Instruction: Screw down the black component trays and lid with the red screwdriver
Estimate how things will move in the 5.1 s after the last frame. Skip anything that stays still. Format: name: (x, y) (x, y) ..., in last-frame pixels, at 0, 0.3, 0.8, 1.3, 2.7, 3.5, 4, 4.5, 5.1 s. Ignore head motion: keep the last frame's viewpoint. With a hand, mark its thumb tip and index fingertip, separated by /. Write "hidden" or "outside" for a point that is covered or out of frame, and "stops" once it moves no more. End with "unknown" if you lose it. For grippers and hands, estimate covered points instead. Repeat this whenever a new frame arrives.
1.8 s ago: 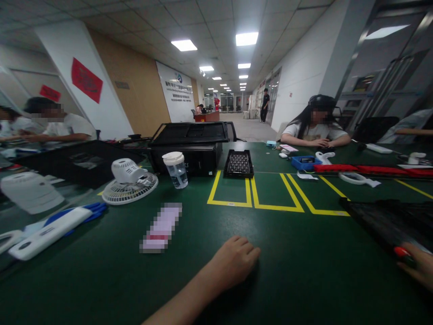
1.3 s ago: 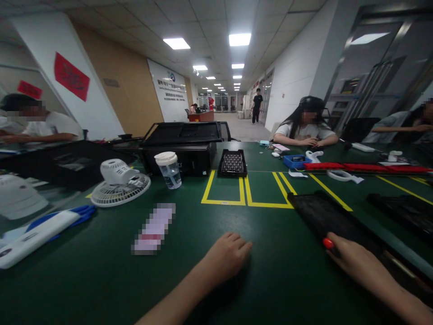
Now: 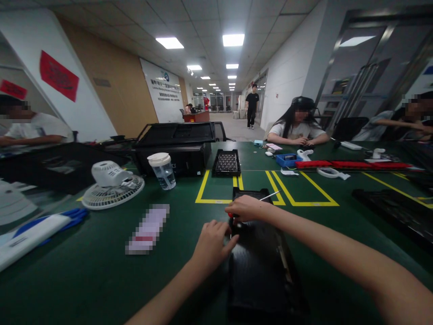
red and black screwdriver: (238, 211) (246, 198) (259, 198) (267, 202) (288, 185) (283, 186) (263, 196) (274, 193) (288, 194)
long black plastic tray lid: (260, 255) (247, 233) (256, 227) (262, 225) (268, 227) stops
left hand: (237, 236)/(231, 237) (248, 260)/(242, 249) (234, 254)/(236, 247) (236, 250)/(238, 244) (223, 232)/(226, 238) (216, 232)/(222, 235) (217, 236)/(221, 237) (227, 225)/(230, 224) (240, 237)/(238, 232)
right hand: (237, 222)/(231, 216) (239, 207)/(239, 200) (251, 203)/(254, 198) (258, 205)/(262, 202) (278, 170)/(282, 173) (277, 170)/(280, 175) (261, 180)/(263, 184) (275, 173)/(276, 178) (296, 169)/(297, 174)

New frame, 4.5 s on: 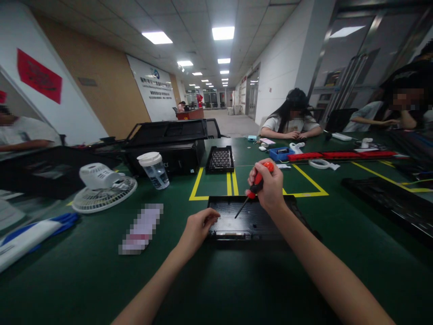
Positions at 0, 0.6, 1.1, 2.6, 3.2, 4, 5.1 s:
red and black screwdriver: (257, 184) (268, 183) (266, 186) (262, 194) (266, 186) (247, 194) (244, 197)
left hand: (216, 219)/(220, 217) (228, 230)/(227, 224) (229, 232)/(228, 224) (230, 231)/(230, 226) (206, 220)/(202, 218) (208, 219)/(208, 219) (209, 218)/(208, 218)
right hand: (257, 165)/(260, 170) (275, 158)/(277, 164) (274, 162)/(277, 170) (270, 176)/(270, 181) (272, 167)/(273, 172) (238, 183)/(243, 185) (235, 187)/(238, 189)

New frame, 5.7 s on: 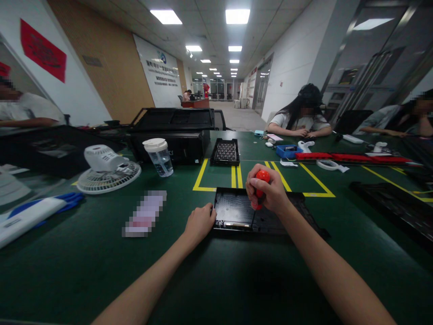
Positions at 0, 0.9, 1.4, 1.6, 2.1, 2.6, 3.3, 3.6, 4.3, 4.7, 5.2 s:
red and black screwdriver: (259, 190) (260, 191) (260, 190) (260, 190) (258, 191) (262, 194) (267, 193) (269, 192) (273, 192) (272, 194) (273, 196)
left hand: (215, 210)/(213, 210) (216, 210)/(214, 210) (216, 210)/(214, 210) (216, 210)/(214, 208) (216, 210)/(215, 208) (217, 210)/(215, 208) (249, 229)/(252, 224) (251, 231)/(255, 227) stops
right hand: (250, 180)/(254, 182) (269, 174)/(256, 179) (267, 174)/(256, 180) (267, 173)/(257, 180) (264, 176)/(254, 180) (268, 181)/(258, 180) (274, 180)/(260, 180) (275, 179)/(264, 179) (278, 180)/(266, 180) (278, 186)/(268, 183) (274, 191)/(272, 186)

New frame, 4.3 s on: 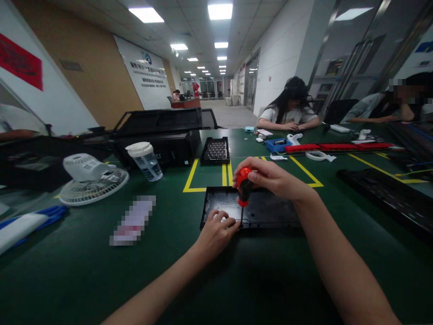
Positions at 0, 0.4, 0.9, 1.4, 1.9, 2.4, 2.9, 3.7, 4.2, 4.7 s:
left hand: (235, 228)/(241, 224) (236, 229)/(241, 224) (236, 228)/(241, 223) (237, 229)/(241, 223) (233, 218)/(235, 216) (204, 201)/(207, 198) (203, 204)/(204, 195) stops
right hand: (248, 175)/(238, 176) (247, 181)/(240, 179) (243, 186)/(244, 181) (236, 186)/(248, 180) (232, 183)/(249, 176) (234, 172)/(239, 179) (236, 172)/(238, 175) (241, 173)/(234, 176) (245, 175)/(238, 176) (245, 177)/(240, 175)

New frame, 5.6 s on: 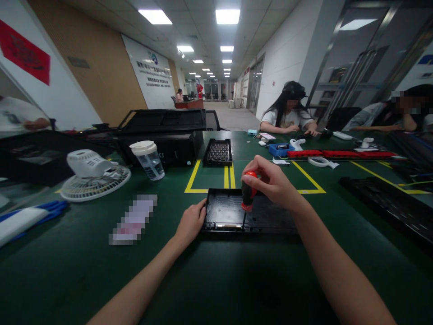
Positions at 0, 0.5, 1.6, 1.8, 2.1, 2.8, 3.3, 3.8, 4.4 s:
right hand: (245, 178)/(250, 178) (243, 180)/(252, 180) (236, 176)/(251, 178) (236, 175)/(246, 176) (235, 176)/(236, 184) (245, 176)/(242, 181) (252, 175)/(242, 178) (255, 174)/(246, 176) (255, 174)/(246, 174)

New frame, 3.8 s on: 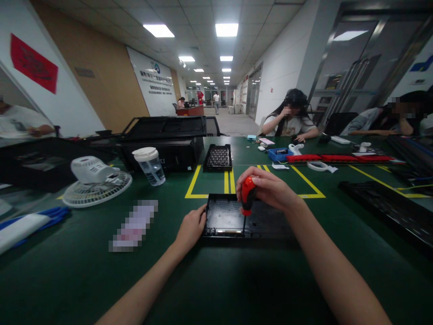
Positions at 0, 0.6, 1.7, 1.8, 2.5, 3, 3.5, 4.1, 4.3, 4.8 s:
right hand: (253, 181)/(244, 183) (253, 181)/(244, 181) (239, 182)/(246, 182) (238, 181)/(246, 181) (237, 179)/(250, 178) (240, 176)/(254, 179) (238, 177)/(246, 177) (250, 178)/(240, 191) (251, 181)/(241, 191) (250, 180)/(238, 188)

